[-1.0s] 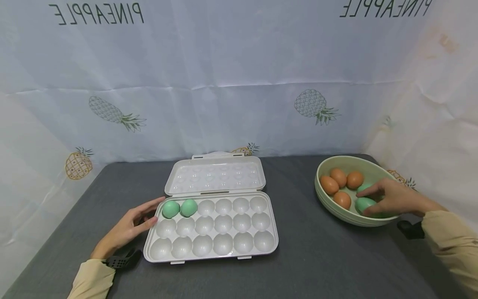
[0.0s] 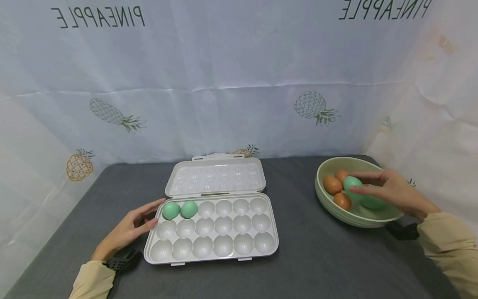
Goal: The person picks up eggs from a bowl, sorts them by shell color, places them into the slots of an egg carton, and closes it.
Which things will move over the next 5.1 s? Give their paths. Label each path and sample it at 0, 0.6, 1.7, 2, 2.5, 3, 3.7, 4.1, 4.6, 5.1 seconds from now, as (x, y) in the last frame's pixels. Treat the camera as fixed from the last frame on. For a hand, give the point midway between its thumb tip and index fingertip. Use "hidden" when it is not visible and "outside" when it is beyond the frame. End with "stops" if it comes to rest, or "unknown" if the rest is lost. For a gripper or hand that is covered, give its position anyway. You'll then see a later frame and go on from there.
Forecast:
green egg: (353, 185) (327, 171) (277, 169) (265, 170) (240, 173) (223, 177) (209, 192) (207, 203) (207, 207) (207, 207)
right hand: (354, 184) (329, 167) (276, 166) (264, 169) (238, 173) (221, 177) (204, 192) (201, 204) (200, 210) (200, 212)

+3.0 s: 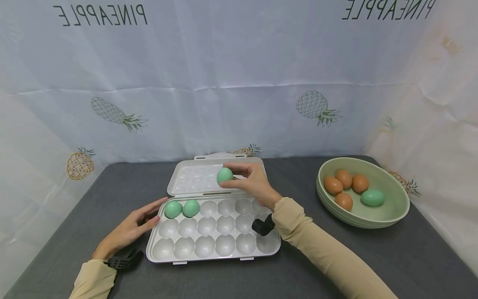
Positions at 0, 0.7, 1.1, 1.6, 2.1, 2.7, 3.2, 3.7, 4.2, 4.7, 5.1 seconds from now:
green egg: (225, 177) (210, 191) (209, 202) (208, 207) stops
right hand: (222, 176) (205, 192) (202, 204) (202, 209) (202, 212) (201, 208) (211, 197) (230, 186) (254, 176) (278, 170) (292, 168)

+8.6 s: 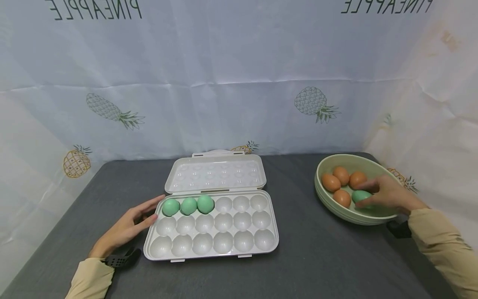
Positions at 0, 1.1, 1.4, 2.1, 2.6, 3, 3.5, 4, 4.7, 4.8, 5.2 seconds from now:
green egg: (363, 198) (363, 182) (355, 179) (332, 175) (313, 173) (299, 173) (280, 175) (257, 180) (244, 184) (243, 184) (229, 187)
right hand: (358, 200) (361, 181) (353, 178) (330, 176) (310, 173) (296, 173) (276, 176) (253, 181) (241, 185) (239, 185) (225, 188)

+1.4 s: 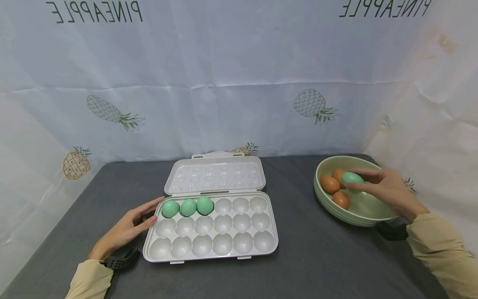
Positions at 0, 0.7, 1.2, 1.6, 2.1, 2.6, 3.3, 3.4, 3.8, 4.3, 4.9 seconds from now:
green egg: (353, 180) (331, 176) (312, 175) (298, 174) (280, 176) (257, 181) (244, 185) (243, 185) (229, 188) (223, 200) (223, 205)
right hand: (352, 179) (329, 177) (310, 174) (295, 175) (276, 177) (253, 183) (240, 186) (239, 187) (224, 189) (218, 203) (217, 208)

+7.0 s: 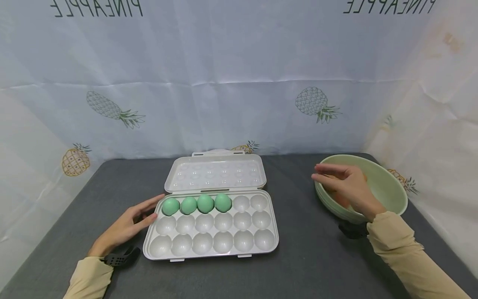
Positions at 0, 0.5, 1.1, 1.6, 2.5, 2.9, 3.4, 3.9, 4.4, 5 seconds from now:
brown egg: (341, 199) (341, 199) (341, 199) (340, 198) (336, 195) (335, 193) (336, 188) (326, 178) (297, 178) (261, 179)
right hand: (316, 174) (334, 186) (336, 195) (335, 199) (336, 197) (332, 192) (333, 187) (326, 178) (294, 177) (256, 180)

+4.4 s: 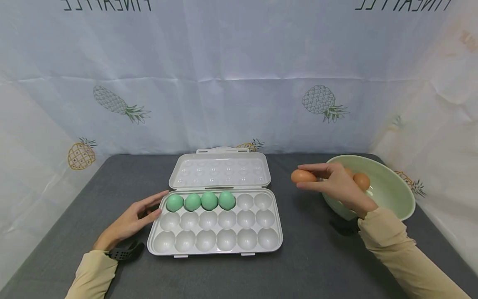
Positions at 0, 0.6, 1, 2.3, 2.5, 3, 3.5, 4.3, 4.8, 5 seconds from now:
brown egg: (303, 177) (267, 178) (252, 178) (194, 197) (181, 199) (169, 205) (168, 217) stops
right hand: (300, 176) (261, 179) (245, 180) (184, 199) (170, 202) (159, 209) (159, 223) (161, 223) (164, 212) (170, 209)

